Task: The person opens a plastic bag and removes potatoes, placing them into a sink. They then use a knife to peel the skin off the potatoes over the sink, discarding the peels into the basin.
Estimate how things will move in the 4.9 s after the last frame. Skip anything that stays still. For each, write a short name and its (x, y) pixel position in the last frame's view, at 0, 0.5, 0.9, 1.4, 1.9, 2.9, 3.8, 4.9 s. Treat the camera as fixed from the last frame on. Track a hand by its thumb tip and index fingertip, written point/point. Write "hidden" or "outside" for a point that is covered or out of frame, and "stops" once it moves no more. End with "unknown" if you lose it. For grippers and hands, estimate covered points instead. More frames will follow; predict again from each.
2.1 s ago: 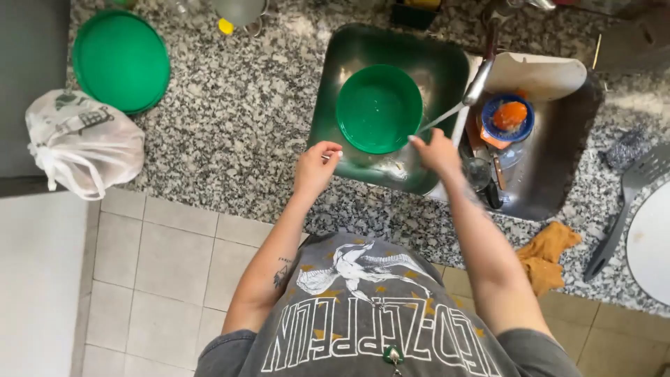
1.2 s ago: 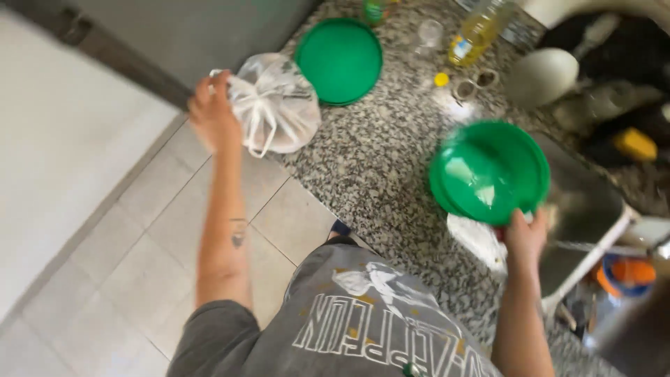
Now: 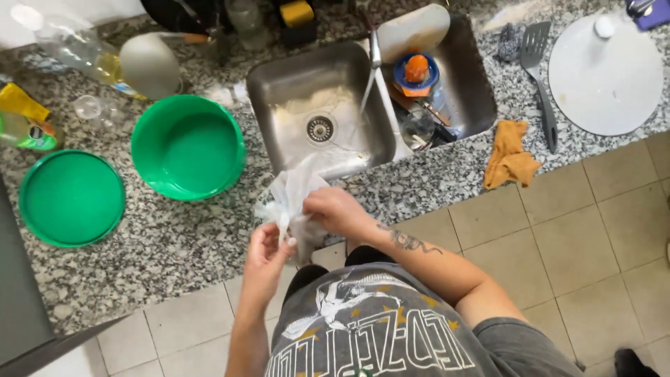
white plastic bag: (295, 209) (305, 213) (309, 220) (306, 222) (315, 227) (316, 225) (310, 225) (317, 216)
left hand: (294, 239)/(279, 225) (302, 230)/(301, 221) (301, 230)/(303, 219) (291, 218)/(287, 205) (307, 232)/(301, 208) (318, 228)/(314, 223) (313, 236)/(311, 226) (293, 212)/(290, 209)
right hand: (307, 214)/(305, 214) (325, 218)/(326, 219) (327, 218)/(325, 216) (314, 227)/(320, 225) (327, 225)/(329, 226) (333, 226)/(330, 225) (322, 231)/(317, 223) (340, 213)/(341, 205)

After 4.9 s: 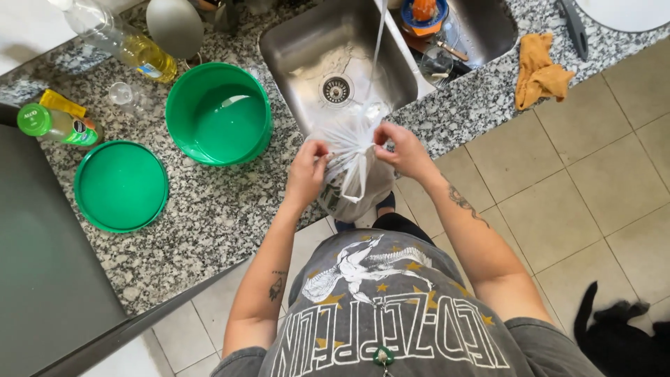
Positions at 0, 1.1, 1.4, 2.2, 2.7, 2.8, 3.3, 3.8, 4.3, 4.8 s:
white plastic bag: (351, 162) (348, 175) (354, 171) (358, 161) (344, 157) (345, 157) (345, 136) (346, 46) (345, 145) (347, 125)
left hand: (329, 154)/(326, 152) (335, 144)/(336, 146) (336, 146)/(341, 157) (346, 168)/(341, 148) (307, 181)/(306, 173) (325, 202)/(310, 167) (322, 163)/(321, 156) (290, 31)/(304, 36) (356, 130)/(346, 117) (331, 140)/(318, 130)
right hand: (374, 151)/(375, 142) (352, 158)/(353, 144) (361, 140)/(362, 136) (380, 137)/(384, 135) (381, 179)/(397, 130) (370, 200)/(383, 146) (379, 161)/(382, 139) (390, 31)/(401, 37) (362, 131)/(371, 119) (361, 129)/(361, 109)

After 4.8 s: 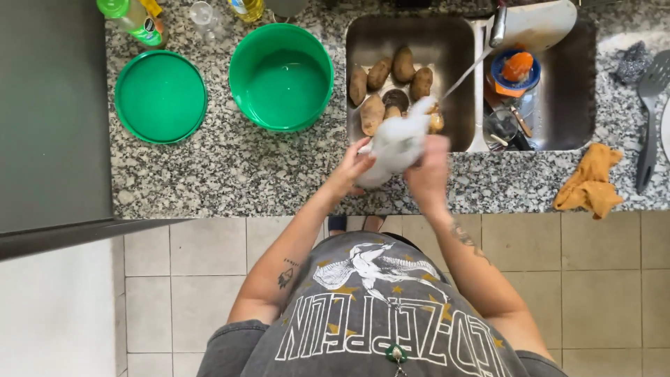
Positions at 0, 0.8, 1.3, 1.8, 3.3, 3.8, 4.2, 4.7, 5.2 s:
white plastic bag: (395, 147) (204, 126) (209, 130) stops
black-handled knife: hidden hidden hidden hidden hidden hidden hidden (500, 5) (553, 1)
left hand: (375, 156)/(366, 137) (216, 151)/(173, 137) (374, 119)/(373, 114) (478, 63)/(475, 62) (393, 146)/(390, 149) outside unknown
right hand: (407, 158)/(417, 140) (402, 192)/(400, 180) (561, 145)/(565, 136) (533, 132)/(524, 127) (497, 81)/(498, 79) (525, 60)/(522, 60) (547, 33)/(549, 25) (494, 41)/(482, 44) (544, 11)/(550, 1)

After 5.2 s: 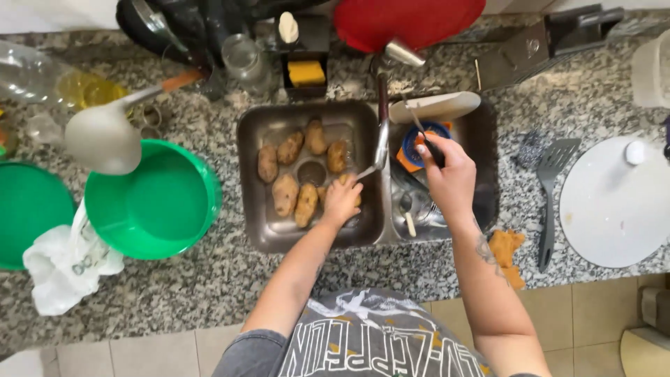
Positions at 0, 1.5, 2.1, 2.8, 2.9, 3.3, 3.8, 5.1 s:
large yellowish potato: (350, 188) (371, 174) (327, 194) (333, 180) (348, 177) (367, 180) (349, 176) (312, 240)
black-handled knife: (425, 138) (437, 200) (387, 289) (405, 282) (458, 266) (450, 145) (406, 70) (372, 202)
orange cloth: (507, 254) (507, 254) (418, 287) (436, 291) (484, 284) (495, 291) stops
left hand: (358, 212)/(358, 189) (376, 155)/(369, 148) (347, 193)/(328, 172) (346, 178)/(333, 170) (349, 163)/(349, 168) (381, 179)/(367, 171) (362, 196)/(348, 173) (332, 274)/(308, 230)
right hand: (418, 147)/(422, 138) (419, 222)/(425, 222) (393, 292)/(388, 274) (416, 293)/(409, 271) (458, 278)/(462, 255) (462, 164)/(465, 144) (425, 101)/(422, 69) (387, 218)/(390, 204)

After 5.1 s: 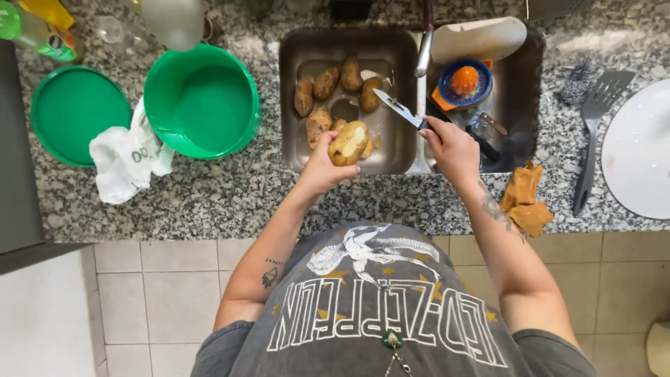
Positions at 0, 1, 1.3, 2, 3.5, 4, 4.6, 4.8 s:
black-handled knife: (408, 115) (386, 132) (408, 118) (402, 125) (383, 135) (376, 145) (395, 121) (387, 121)
left hand: (365, 175)/(344, 137) (367, 165)/(346, 134) (365, 171)/(347, 136) (367, 175)/(351, 133) (370, 167)/(346, 122) (367, 166)/(347, 123) (359, 168)/(346, 121) (363, 164)/(352, 117)
right hand: (423, 131)/(426, 118) (406, 150)/(408, 138) (424, 134)/(424, 120) (419, 140)/(420, 127) (400, 150)/(400, 136) (392, 159)/(391, 142) (414, 136)/(420, 125) (403, 124)/(397, 113)

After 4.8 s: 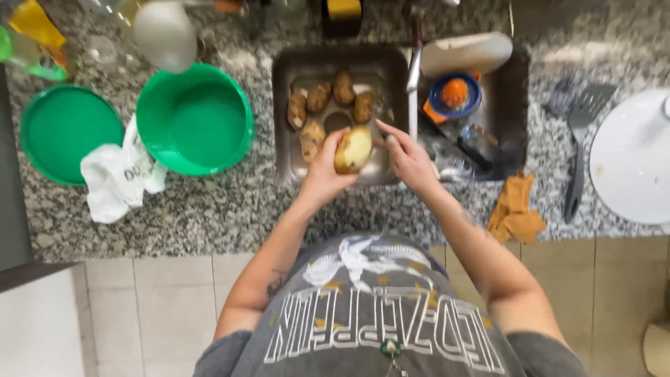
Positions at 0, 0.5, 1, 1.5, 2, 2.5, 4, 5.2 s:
large yellowish potato: (353, 150) (349, 151) (349, 152) (349, 156) (332, 156) (345, 162) (346, 153) (348, 152)
black-handled knife: (383, 132) (379, 139) (376, 150) (377, 150) (357, 159) (377, 157) (389, 133) (396, 124)
left hand: (360, 175)/(348, 129) (358, 177)/(339, 136) (365, 176)/(346, 139) (370, 179)/(348, 142) (344, 182)/(337, 148) (352, 188)/(343, 149) (355, 189)/(340, 141) (354, 185)/(346, 135)
right hand: (399, 135)/(393, 124) (388, 143)/(374, 130) (396, 166)/(393, 149) (399, 167)/(394, 149) (373, 181)/(372, 163) (394, 181)/(394, 163) (405, 153)/(405, 135) (411, 141)/(410, 123)

